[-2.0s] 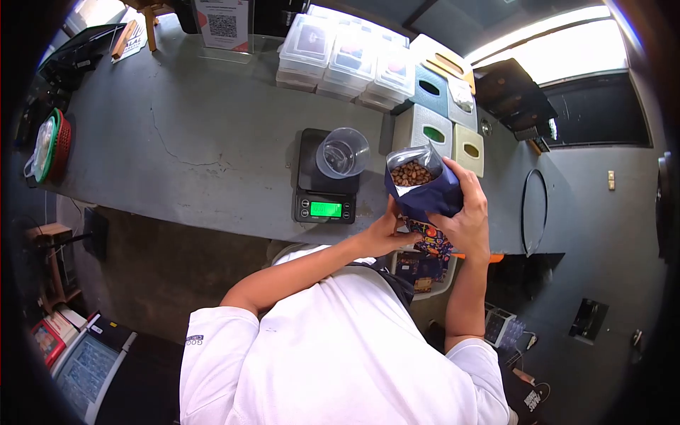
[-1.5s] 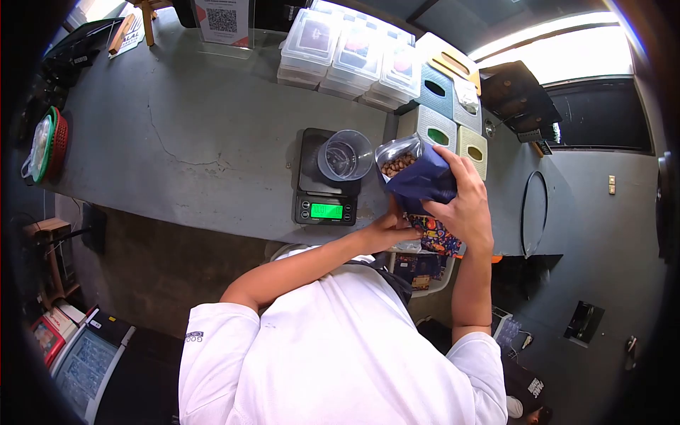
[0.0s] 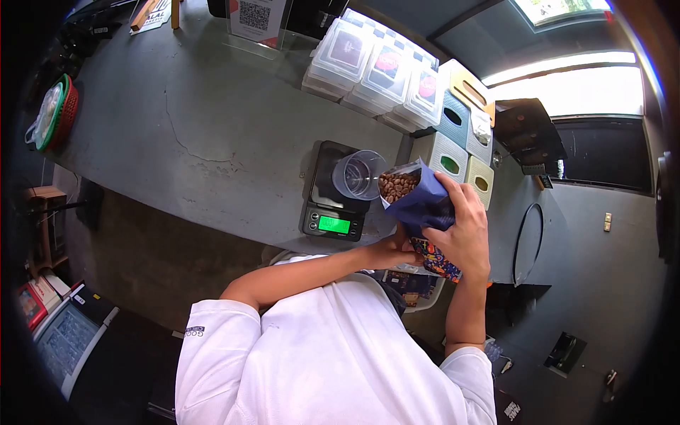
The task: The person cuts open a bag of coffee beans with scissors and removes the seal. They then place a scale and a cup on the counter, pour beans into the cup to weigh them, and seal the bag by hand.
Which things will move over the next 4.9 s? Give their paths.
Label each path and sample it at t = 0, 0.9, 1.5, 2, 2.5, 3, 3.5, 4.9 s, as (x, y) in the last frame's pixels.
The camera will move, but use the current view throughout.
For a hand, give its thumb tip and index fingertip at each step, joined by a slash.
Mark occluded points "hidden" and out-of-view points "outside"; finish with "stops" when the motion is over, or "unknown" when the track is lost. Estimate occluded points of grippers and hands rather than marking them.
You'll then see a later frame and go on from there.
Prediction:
left hand: (421, 257)/(420, 222) (421, 257)/(430, 235) (422, 257)/(431, 237) (424, 261)/(420, 266) (427, 267)/(432, 241) (425, 267)/(433, 235) (426, 267)/(434, 239) (423, 271)/(437, 241)

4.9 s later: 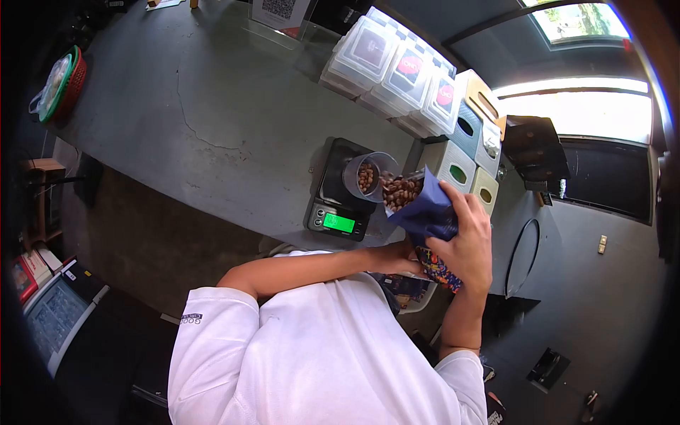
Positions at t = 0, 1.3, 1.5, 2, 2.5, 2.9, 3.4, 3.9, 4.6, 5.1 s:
left hand: (424, 277)/(440, 248) (419, 279)/(431, 260) (424, 275)/(434, 253) (425, 273)/(431, 247) (423, 275)/(438, 250) (419, 274)/(433, 253) (417, 274)/(426, 256) (425, 272)/(437, 255) (423, 273)/(425, 262) (424, 270)/(431, 253)

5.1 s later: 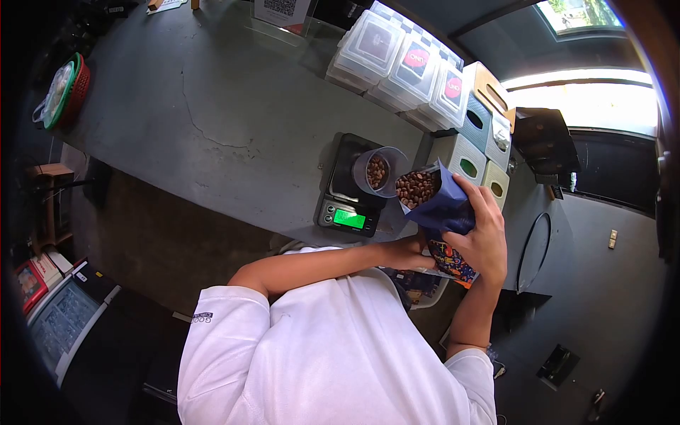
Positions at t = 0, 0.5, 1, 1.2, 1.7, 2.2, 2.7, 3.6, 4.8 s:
dark blue coffee bean bag: (441, 210) (451, 229) (447, 228) (451, 229) (456, 243) (458, 241) (467, 238) stops
left hand: (435, 266)/(442, 248) (434, 263)/(441, 213) (450, 271)/(458, 207) (452, 264)/(460, 208) (454, 267)/(474, 232) (452, 251)/(473, 236) (459, 238)/(464, 232) (466, 239)/(471, 230) (465, 234)/(465, 225)
right hand: (452, 230)/(458, 177) (450, 242)/(478, 197) (418, 236)/(461, 227) (447, 260)/(477, 236) (480, 267)/(483, 236) (480, 254)/(484, 250) (482, 251)/(488, 247) (476, 248)/(483, 243) (483, 248)/(489, 246)

